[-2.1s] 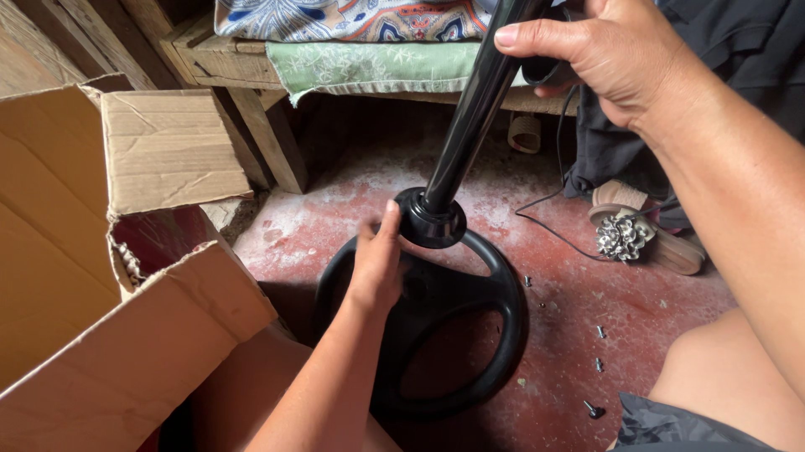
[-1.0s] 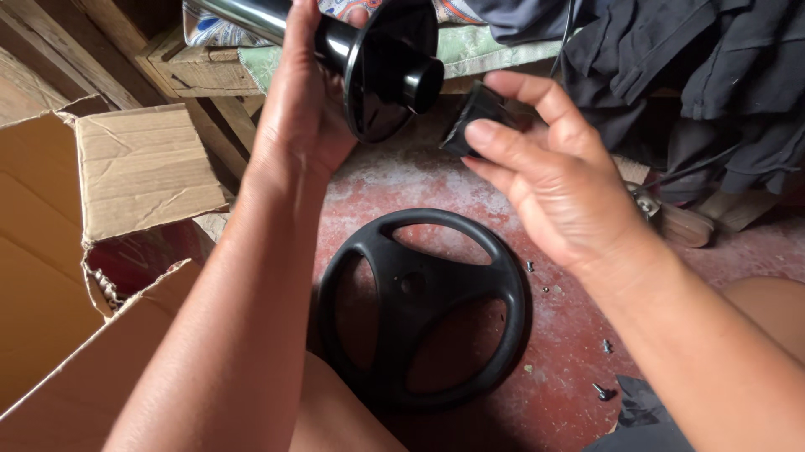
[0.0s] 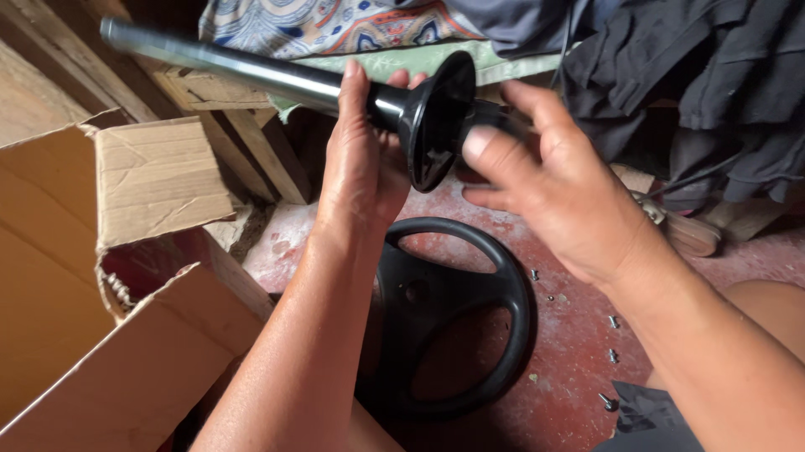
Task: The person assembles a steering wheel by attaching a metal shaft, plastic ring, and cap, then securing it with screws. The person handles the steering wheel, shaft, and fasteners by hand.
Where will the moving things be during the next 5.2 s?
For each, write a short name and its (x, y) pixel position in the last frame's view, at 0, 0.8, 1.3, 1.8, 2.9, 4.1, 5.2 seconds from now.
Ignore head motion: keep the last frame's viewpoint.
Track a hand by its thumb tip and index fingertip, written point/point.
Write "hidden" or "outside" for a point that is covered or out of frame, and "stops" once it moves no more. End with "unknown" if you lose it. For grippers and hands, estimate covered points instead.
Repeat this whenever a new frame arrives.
black metal shaft: (270, 75) (349, 167) (359, 202) (358, 190) (353, 179) (343, 145) (348, 175)
black cone-shaped cover ring: (434, 121) (441, 108) (428, 134) (442, 127) (455, 143) (451, 136) (446, 162)
black ribbed plastic cap: (497, 136) (593, 69) (566, 63) (535, 49) (543, 114) (572, 149) (555, 150)
left hand: (346, 64)/(403, 75) (370, 107)/(418, 95) (367, 110)/(451, 98) (392, 114)/(450, 107) (408, 123)/(458, 121) (398, 113)/(439, 96) (402, 141)/(440, 128)
right hand: (477, 127)/(480, 93) (575, 93)/(561, 48) (544, 84)/(540, 11) (534, 89)/(532, 15) (543, 144)/(526, 79) (579, 157)/(571, 119) (547, 175)/(537, 99)

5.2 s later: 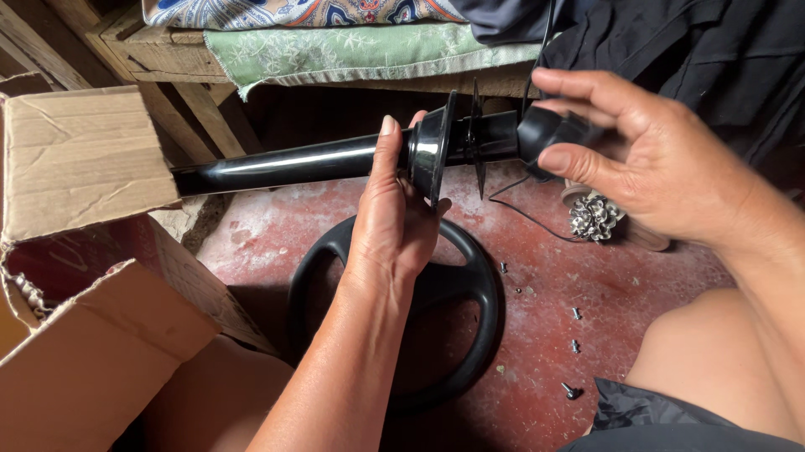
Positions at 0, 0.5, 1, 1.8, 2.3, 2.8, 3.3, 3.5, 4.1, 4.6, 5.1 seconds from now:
black metal shaft: (327, 159) (279, 104) (348, 60) (302, 130) (383, 205) (327, 178) (233, 188) (219, 205) (273, 202) (329, 189) (361, 193)
black cone-shaped cover ring: (433, 149) (472, 175) (482, 188) (479, 164) (327, 190) (271, 169) (299, 220) (278, 228) (326, 233) (350, 221) (365, 212)
black ribbed plastic cap: (551, 141) (557, 205) (518, 235) (585, 232) (623, 280) (555, 297) (496, 351) (486, 347) (475, 360) (463, 364) (462, 354)
left hand: (387, 125)/(426, 114) (418, 125)/(434, 131) (448, 108)/(427, 83) (447, 144)/(450, 142) (295, 246)/(371, 231) (398, 206)/(385, 178) (352, 215)/(337, 207) (331, 220)/(316, 214) (355, 242)/(351, 233) (378, 228)/(373, 221) (391, 220)/(384, 215)
right hand: (542, 167)/(534, 85) (513, 205)/(507, 173) (484, 222)/(480, 190) (529, 214)/(533, 174) (614, 233)/(593, 217) (546, 259)/(533, 247) (466, 337)/(475, 317) (459, 339)/(467, 316) (459, 376)/(466, 366) (458, 391)/(462, 366) (450, 380)/(464, 358)

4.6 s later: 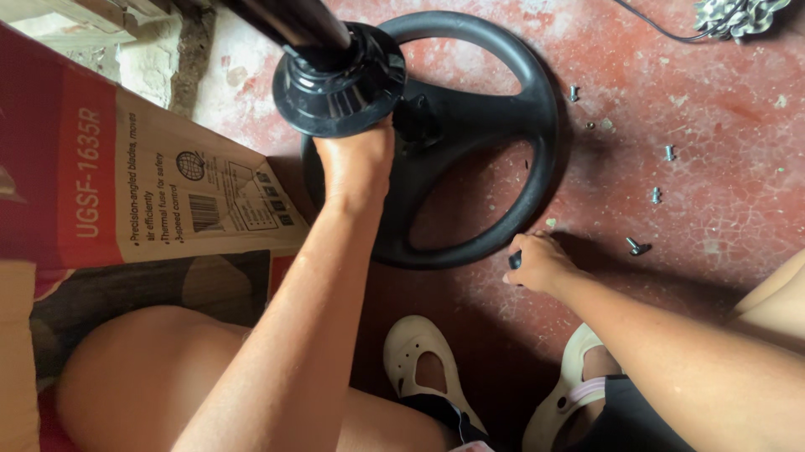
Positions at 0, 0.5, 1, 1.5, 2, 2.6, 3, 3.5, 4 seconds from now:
black metal shaft: (299, 23) (364, 26) (356, 22) outside outside (361, 38) (358, 36) (347, 18) (356, 50)
black cone-shaped cover ring: (340, 82) (365, 59) (369, 63) (364, 87) (372, 83) (379, 83) (382, 82) (374, 82) (408, 132)
black ribbed plastic cap: (517, 260) (517, 254) (520, 252) (521, 242) (519, 248) stops
small silver screw: (574, 93) (574, 93) (574, 93) (574, 93) (574, 93) (574, 93) (569, 102) (572, 128) (535, 138)
left hand: (385, 92)/(374, 79) (407, 70)/(394, 62) (405, 81)/(392, 66) (394, 66)/(390, 71) (399, 71)/(392, 73) (405, 79)/(397, 81) (407, 82)/(399, 86) (398, 78)/(393, 73) (417, 197)/(410, 185)
right hand: (508, 282)/(514, 252) (499, 275)/(517, 248) (505, 275)/(521, 243) (509, 251)/(523, 240) (510, 252)/(524, 238) (599, 123)/(592, 110) (569, 113)/(561, 94) (573, 129)/(577, 127) (535, 148)/(537, 143)

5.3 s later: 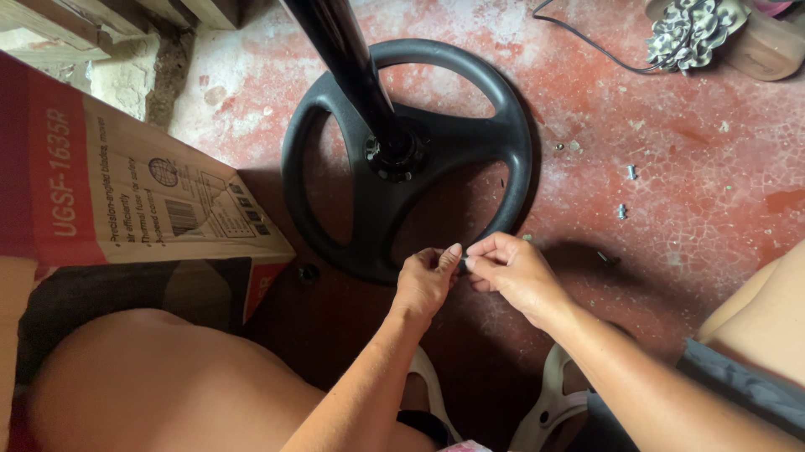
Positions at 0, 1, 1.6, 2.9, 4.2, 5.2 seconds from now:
black cone-shaped cover ring: (395, 153) (395, 153) (395, 153) (395, 153) (393, 146) (356, 55)
small silver screw: (465, 260) (466, 262) (475, 257) (584, 200) (524, 225) (526, 238)
small metal nut: hidden hidden (466, 262) hidden (564, 216) (564, 216)
left hand: (462, 243)/(459, 260) (463, 247)/(464, 269) (464, 248)/(461, 267) (552, 188)/(540, 199) (428, 166)/(361, 143) (413, 94)/(307, 38)
right hand: (469, 253)/(465, 256) (468, 262)/(466, 262) (471, 265)/(475, 260) (550, 239)/(545, 236) (523, 243)/(524, 240) (520, 233)/(519, 231)

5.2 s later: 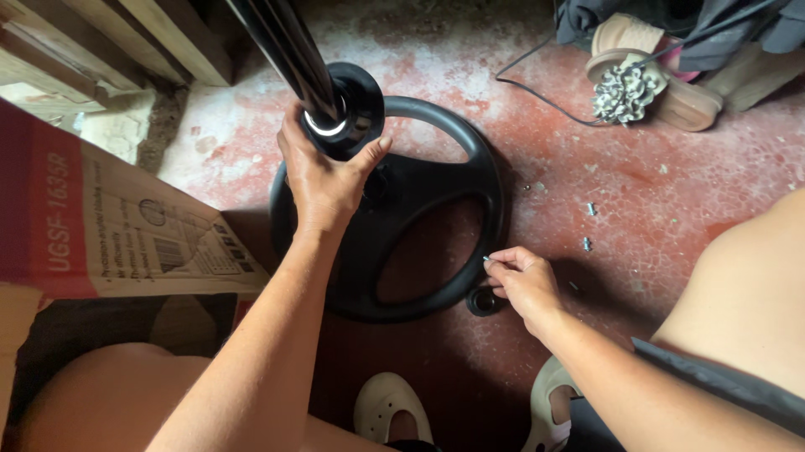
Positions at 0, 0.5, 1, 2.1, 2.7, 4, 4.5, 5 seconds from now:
black metal shaft: (302, 63) (302, 63) (302, 63) (245, 7) (318, 109) (173, 82) (149, 75) (166, 78)
black cone-shaped cover ring: (341, 110) (322, 109) (357, 123) (329, 102) (360, 156) (313, 279) stops
black ribbed plastic cap: (483, 300) (483, 300) (483, 300) (483, 300) (486, 289) outside outside outside
small silver screw: (485, 260) (491, 273) (491, 274) (449, 169) hidden hidden hidden hidden
left hand: (390, 142)/(299, 96) (371, 141)/(287, 99) (398, 159)/(322, 106) (373, 153)/(277, 63) (393, 185)/(315, 131) (332, 52)/outside (322, 54)/outside (327, 57)/outside
right hand: (488, 262)/(488, 260) (497, 269)/(488, 267) (489, 272)/(483, 264) (433, 181)/(436, 161) (483, 320)/(501, 289) outside outside unknown

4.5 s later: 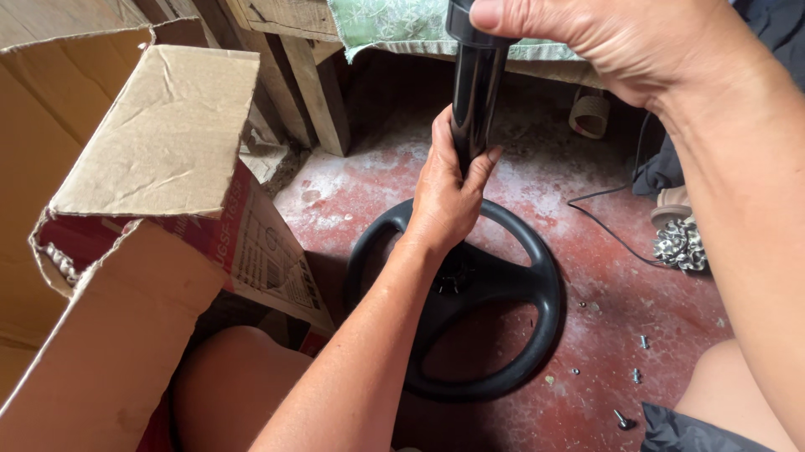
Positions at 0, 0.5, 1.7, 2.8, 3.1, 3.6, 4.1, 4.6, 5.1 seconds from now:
black metal shaft: (469, 148) (470, 150) (471, 150) (463, 170) (457, 177) (457, 160) (463, 164) (465, 163) (459, 217)
black ribbed plastic cap: (482, 20) (488, 27) (488, 20) (475, 29) (461, 30) (466, 26) (479, 13) (483, 16) (487, 11)
left hand: (498, 149)/(466, 99) (499, 151)/(468, 102) (497, 157)/(469, 108) (499, 14)/outside (518, 31)/outside (415, 40)/(361, 17) (518, 50)/outside (487, 54)/outside (540, 16)/(488, 13)
right hand: (493, 10)/outside (547, 1)/outside (477, 52)/outside (452, 134)/(466, 105) (445, 136)/(463, 107) (441, 129)/(461, 97) (456, 135)/(470, 105) (451, 134)/(473, 96) (435, 126)/(460, 98)

